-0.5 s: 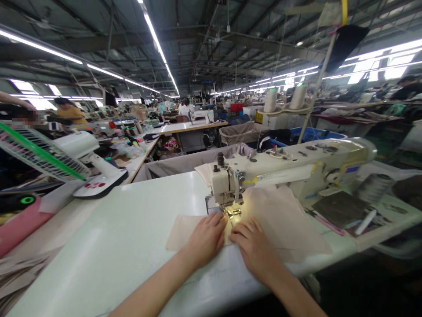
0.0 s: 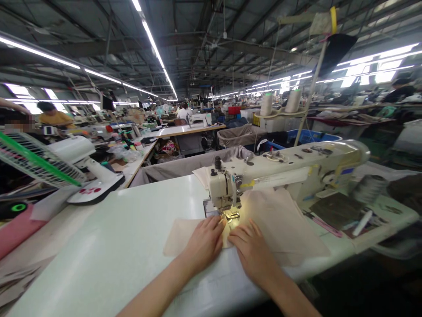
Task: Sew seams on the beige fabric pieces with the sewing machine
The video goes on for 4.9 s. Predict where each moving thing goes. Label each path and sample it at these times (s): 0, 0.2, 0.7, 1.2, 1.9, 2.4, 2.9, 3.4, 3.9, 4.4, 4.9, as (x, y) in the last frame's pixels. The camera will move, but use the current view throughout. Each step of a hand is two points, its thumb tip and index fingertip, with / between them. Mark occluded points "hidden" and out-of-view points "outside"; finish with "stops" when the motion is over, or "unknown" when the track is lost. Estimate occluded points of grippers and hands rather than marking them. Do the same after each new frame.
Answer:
beige fabric piece: (193, 235) (193, 235) (197, 233) (197, 213) (223, 269) (227, 262) (222, 244) (209, 234) (205, 227) (195, 175) hidden
beige fabric piece: (280, 222) (280, 222) (280, 222) (280, 222) (280, 222) (280, 222) (280, 222) (278, 221) (274, 223) (274, 220) (271, 227)
left hand: (220, 236)/(228, 226) (220, 235)/(228, 225) (226, 252)/(232, 250) (221, 226)/(226, 229) (223, 243)/(223, 249) (222, 247)/(226, 245) (220, 231)/(221, 233) (219, 256)/(219, 231) (201, 256)/(212, 244) (216, 233)/(214, 240) (245, 248)/(260, 236)
right hand: (237, 242)/(226, 243) (236, 240)/(225, 242) (238, 246)/(224, 244) (230, 228)/(221, 229) (233, 241)/(225, 241) (232, 241)/(224, 238) (227, 230)/(223, 230) (254, 244)/(244, 231) (264, 250)/(252, 242) (264, 243)/(258, 246) (262, 266)/(246, 257)

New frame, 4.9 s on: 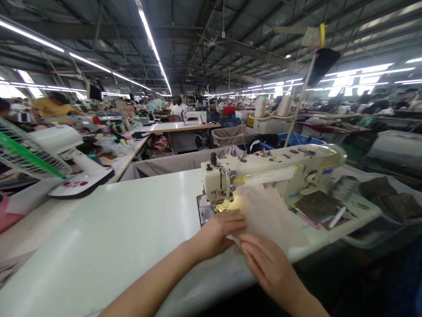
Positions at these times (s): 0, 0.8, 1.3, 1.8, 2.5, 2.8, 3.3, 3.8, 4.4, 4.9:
beige fabric piece: (260, 220) (198, 274) (196, 253) (194, 245) (195, 241) (194, 241) (195, 241) (195, 241) (196, 241) (190, 252)
left hand: (235, 240)/(249, 229) (168, 308)/(184, 298) (174, 256)/(176, 270) (173, 244)/(171, 254) (171, 246)/(168, 256) (170, 247)/(165, 255) (171, 247)/(166, 255) (170, 246)/(166, 256) (171, 246)/(167, 255) (162, 251)/(157, 262)
right hand: (249, 255)/(236, 247) (242, 301)/(207, 278) (224, 276)/(215, 254) (223, 245)/(222, 244) (219, 238)/(213, 237) (218, 237)/(213, 235) (219, 237)/(214, 236) (219, 236)/(214, 235) (219, 234)/(214, 237) (219, 238)/(217, 244)

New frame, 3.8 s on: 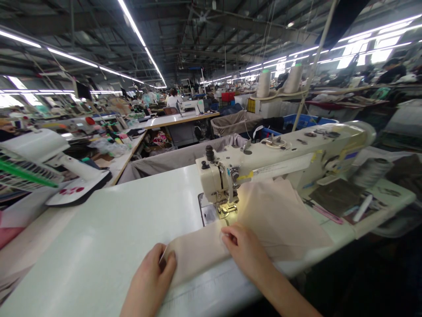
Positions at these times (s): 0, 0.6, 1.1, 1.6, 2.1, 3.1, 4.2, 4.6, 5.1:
beige fabric piece: (197, 248) (198, 248) (197, 260) (198, 260) (203, 248) (210, 218) (202, 201) (200, 197) (199, 197)
left hand: (172, 253)/(169, 263) (173, 253)/(170, 262) (164, 258)/(159, 271) (164, 255)/(163, 267) (175, 249)/(179, 250) (215, 207)/(218, 196) (217, 226)/(225, 226) (215, 218)/(222, 215) (213, 219)/(220, 213)
right hand: (225, 236)/(219, 236) (225, 235)/(220, 238) (225, 241)/(223, 246) (224, 242)/(224, 244) (226, 239)/(224, 242) (224, 242)/(222, 234) (221, 230)/(217, 222) (223, 234)/(218, 227) (224, 236)/(219, 228)

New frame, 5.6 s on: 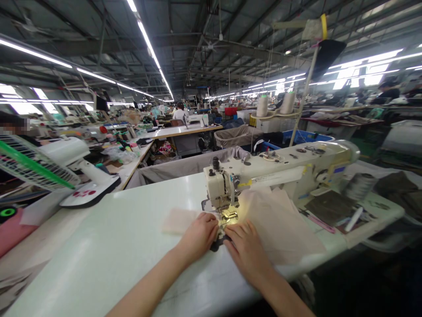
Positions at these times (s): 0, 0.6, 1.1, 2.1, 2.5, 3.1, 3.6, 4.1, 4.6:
beige fabric piece: (189, 223) (192, 243) (192, 242) (190, 220) (190, 220) (209, 233) (192, 241) (192, 238) (192, 237)
left hand: (218, 227)/(220, 230) (220, 234)/(225, 235) (223, 240)/(229, 239) (218, 222)/(225, 219) (217, 224)/(224, 220) (186, 226)/(185, 228) (220, 242)/(228, 232) (223, 238)/(227, 229) (223, 238)/(228, 228)
right hand: (227, 239)/(222, 233) (226, 240)/(222, 237) (228, 243)/(223, 239) (225, 236)/(222, 230) (226, 237)/(222, 233) (245, 241)/(228, 236) (239, 247)/(227, 251) (235, 242)/(226, 245) (235, 241)/(224, 244)

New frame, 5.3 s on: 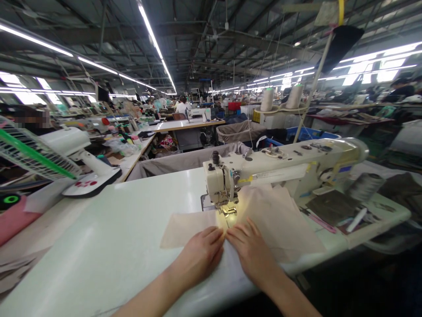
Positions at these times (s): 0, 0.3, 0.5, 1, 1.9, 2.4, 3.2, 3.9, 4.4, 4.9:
beige fabric piece: (193, 228) (192, 216) (192, 210) (190, 209) (225, 262) (220, 246) (213, 224) (197, 189) stops
beige fabric piece: (276, 218) (276, 218) (276, 218) (276, 218) (276, 218) (276, 218) (272, 218) (271, 218) (266, 229) (202, 266)
left hand: (222, 247)/(229, 243) (220, 231)/(222, 235) (218, 223)/(222, 225) (216, 221)/(223, 215) (221, 238)/(224, 239) (217, 227)/(221, 228) (216, 246)/(221, 230) (202, 199)/(201, 201) (231, 244)/(245, 233) (171, 289)/(192, 275)
right hand: (233, 240)/(220, 238) (228, 228)/(219, 228) (226, 223)/(216, 222) (231, 232)/(217, 229) (229, 239)/(220, 238) (225, 229)/(221, 231) (248, 231)/(245, 231) (252, 234)/(248, 240) (245, 257)/(235, 257) (236, 298)/(212, 281)

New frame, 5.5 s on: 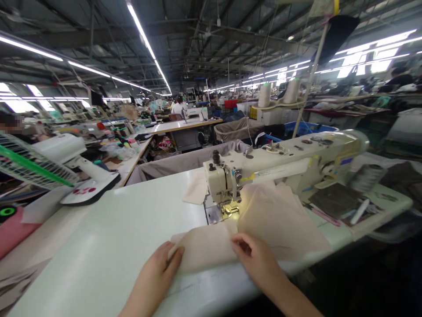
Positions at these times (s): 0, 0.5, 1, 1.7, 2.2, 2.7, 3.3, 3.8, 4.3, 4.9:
beige fabric piece: (204, 246) (201, 245) (200, 246) (202, 245) (201, 253) (202, 252) (211, 227) (213, 218) (214, 220) (212, 214)
left hand: (183, 247)/(181, 262) (178, 251)/(175, 262) (178, 249)/(171, 267) (178, 248)/(174, 262) (171, 248)/(167, 259) (170, 247)/(171, 257) (206, 219)/(204, 209) (218, 207)/(218, 196) (217, 207)/(216, 199) (216, 202)/(219, 195)
right hand: (234, 245)/(231, 246) (229, 241)/(222, 239) (229, 239)/(224, 242) (231, 238)/(225, 243) (231, 239)/(227, 243) (232, 240)/(228, 242) (230, 242)/(227, 236) (226, 242)/(224, 233) (225, 248)/(223, 238) (223, 240)/(222, 230)

